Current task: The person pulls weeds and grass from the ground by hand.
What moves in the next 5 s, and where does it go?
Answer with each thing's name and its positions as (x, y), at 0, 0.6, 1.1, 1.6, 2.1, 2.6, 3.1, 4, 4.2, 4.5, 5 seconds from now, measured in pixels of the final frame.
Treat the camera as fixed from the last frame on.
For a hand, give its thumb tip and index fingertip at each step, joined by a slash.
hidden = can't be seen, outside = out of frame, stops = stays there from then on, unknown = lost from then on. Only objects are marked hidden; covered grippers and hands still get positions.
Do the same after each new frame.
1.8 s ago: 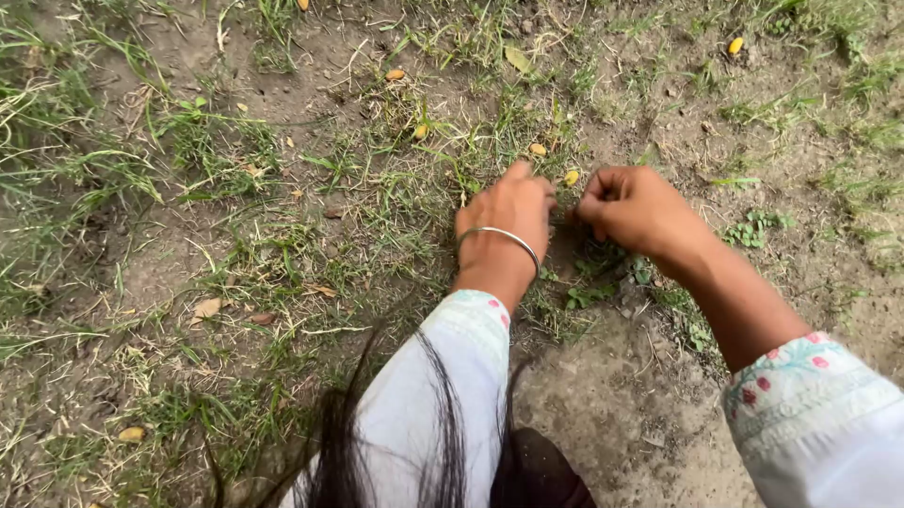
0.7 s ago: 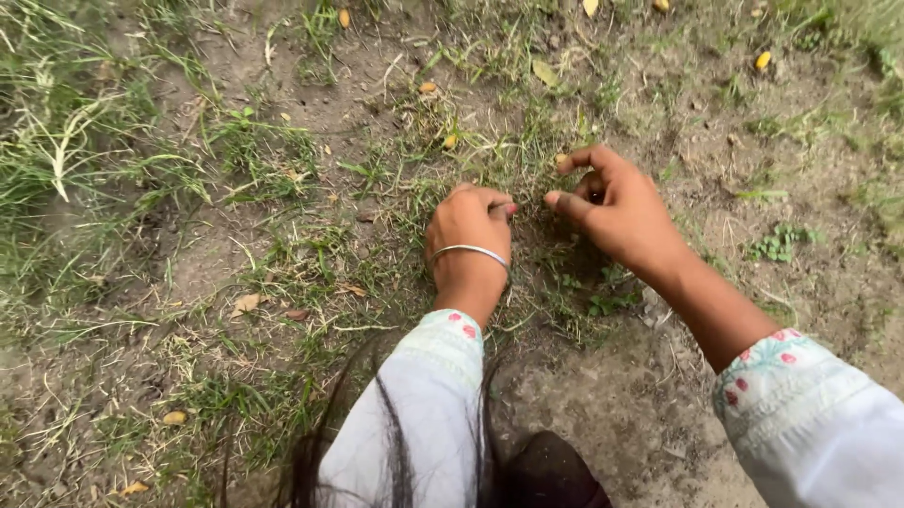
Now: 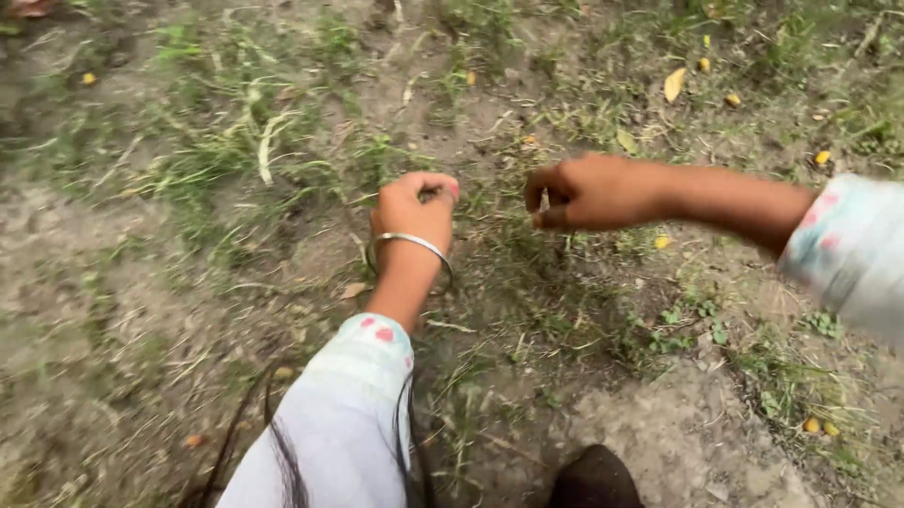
left hand: (446, 191)/(453, 187) (262, 130)/outside (129, 349)/(136, 305) (135, 486)/(85, 448) (114, 480)/(103, 462) (96, 494)/(55, 452) (91, 455)/(92, 444) (32, 470)/(35, 457) (35, 473)/(37, 462) (37, 488)/(39, 468) outside
right hand: (535, 224)/(537, 211) (260, 39)/outside (241, 269)/(238, 245) (163, 440)/(150, 414) (147, 488)/(114, 421) outside/(76, 479) (106, 506)/(74, 458) (152, 470)/(176, 451) (147, 459)/(163, 444) (131, 463)/(141, 447) (145, 403)/(142, 400)

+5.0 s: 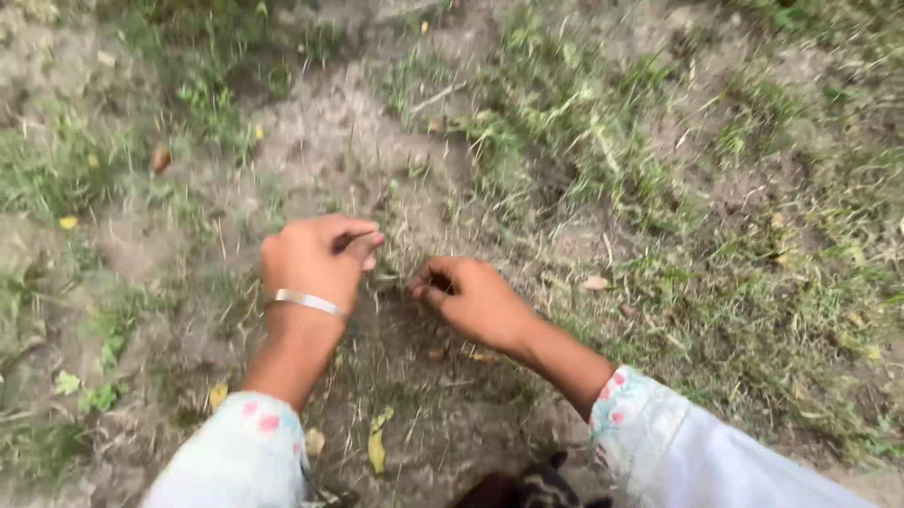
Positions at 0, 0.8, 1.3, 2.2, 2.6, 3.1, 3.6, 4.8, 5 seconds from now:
small tuft of grass: hidden hidden (758, 141) (733, 154) (742, 144) (740, 139) (720, 144) (761, 126) (750, 139)
left hand: (367, 228)/(369, 220) (663, 159)/(670, 129) (732, 165)/(747, 123) (725, 151)/(725, 154) (731, 170)/(742, 150) (727, 156)/(723, 155) (718, 175)/(728, 156) (718, 134)/(721, 133) (709, 138)/(715, 135)
right hand: (429, 289)/(420, 285) (770, 124)/(763, 135) (772, 151)/(791, 131) (735, 154)/(745, 136) (747, 141)/(745, 137) (749, 141)/(750, 131) (732, 149)/(728, 133) (756, 131)/(767, 123) (747, 154)/(751, 153)

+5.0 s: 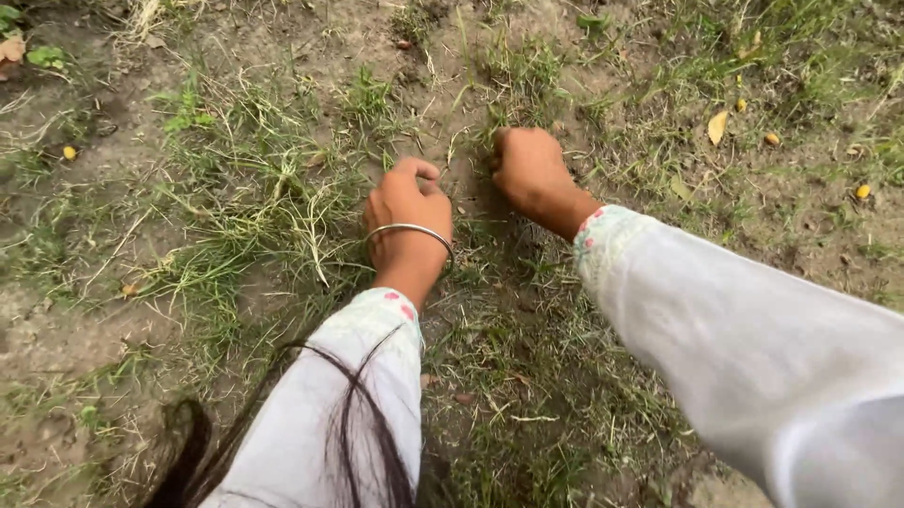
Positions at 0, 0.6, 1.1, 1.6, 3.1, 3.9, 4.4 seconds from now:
long pale grass stalk: (314, 233) (314, 233) (314, 233) (314, 233) (314, 233) (169, 246) (178, 270)
small tuft of grass: (494, 144) (498, 137) (500, 130) (504, 162) (537, 109) hidden hidden
left hand: (429, 188)/(436, 179) (467, 178)/(451, 132) (502, 181)/(504, 173) (479, 189)/(488, 173) (520, 138)/(510, 145) (323, 159)/(316, 182) (159, 328)/(146, 348)
right hand: (500, 160)/(505, 154) (521, 142)/(540, 97) (500, 120)/(504, 115) (502, 171)/(507, 158) (531, 103)/(541, 98) (317, 129)/(327, 169) (170, 266)/(176, 225)

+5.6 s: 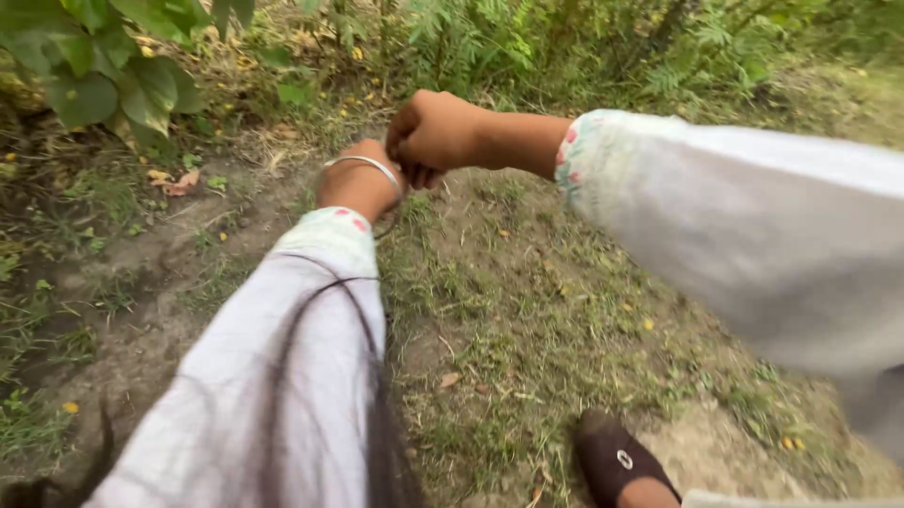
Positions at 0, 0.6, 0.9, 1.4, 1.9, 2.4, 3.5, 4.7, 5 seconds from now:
left hand: (393, 196)/(374, 181) (445, 246)/(446, 240) (467, 246)/(469, 239) (495, 267)/(489, 238) (484, 259)/(481, 241) (483, 263)/(483, 246) (477, 257)/(471, 245) (485, 212)/(486, 214) (477, 234)/(463, 225)
right hand: (402, 153)/(395, 164) (490, 187)/(481, 186) (525, 226)/(524, 207) (505, 246)/(502, 231) (496, 235)/(490, 228) (502, 235)/(497, 233) (493, 213)/(496, 208) (502, 200)/(498, 214) (499, 213)/(499, 206)

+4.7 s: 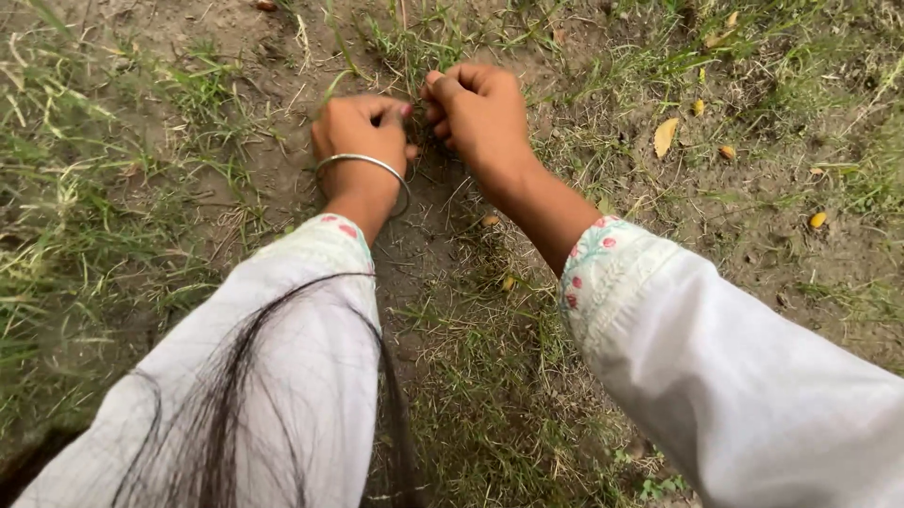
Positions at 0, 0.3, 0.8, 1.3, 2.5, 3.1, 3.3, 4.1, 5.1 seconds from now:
small bunch of green grass blades: hidden hidden hidden hidden hidden (319, 319) (331, 302) (346, 307) (319, 310)
left hand: (401, 96)/(405, 99) (385, 142)/(360, 121) (356, 191)/(346, 178) (363, 287)/(372, 232) (323, 316)/(317, 305) (290, 307)/(285, 313) (276, 294)/(267, 296) (355, 322)/(340, 292) (307, 313)/(298, 310)
right hand: (432, 73)/(427, 100) (428, 99)/(429, 83) (398, 140)/(396, 140) (393, 218)/(391, 176) (344, 316)/(326, 290) (336, 311)/(307, 304) (330, 298)/(323, 292) (348, 278)/(358, 288) (334, 313)/(332, 289)

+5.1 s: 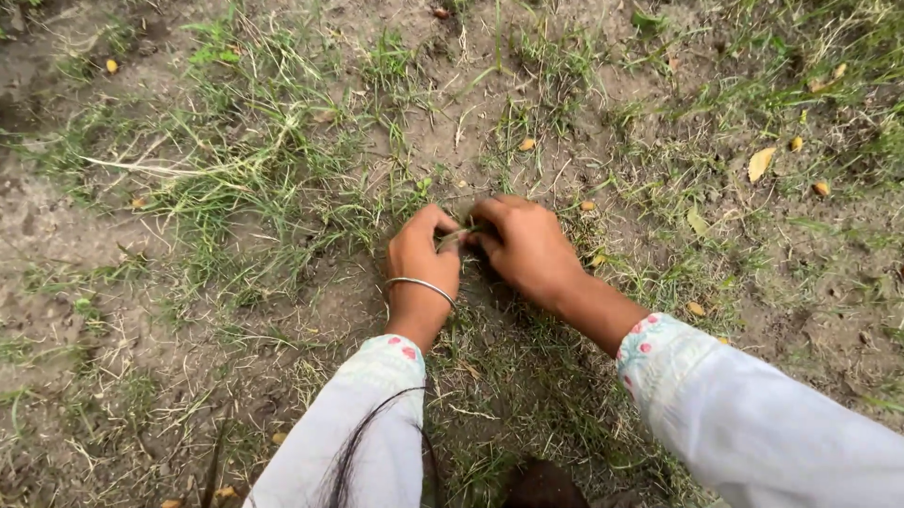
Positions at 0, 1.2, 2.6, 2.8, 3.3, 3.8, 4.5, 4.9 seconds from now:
small bunch of green grass blades: (463, 233) (457, 250) (458, 249) (472, 249) (460, 259) (450, 258) (444, 265) (454, 256)
left hand: (453, 234)/(448, 228) (415, 279)/(406, 277) (393, 299)/(393, 297) (403, 300)/(399, 290) (439, 281)/(428, 238) (434, 255)/(436, 253) (420, 316)/(419, 323) (439, 271)/(426, 237)
right hand: (475, 238)/(476, 219) (458, 249)/(464, 242) (467, 272)/(446, 228) (476, 249)/(476, 238) (453, 251)/(472, 255) (478, 263)/(462, 255) (463, 261)/(438, 255) (462, 253)/(451, 245)

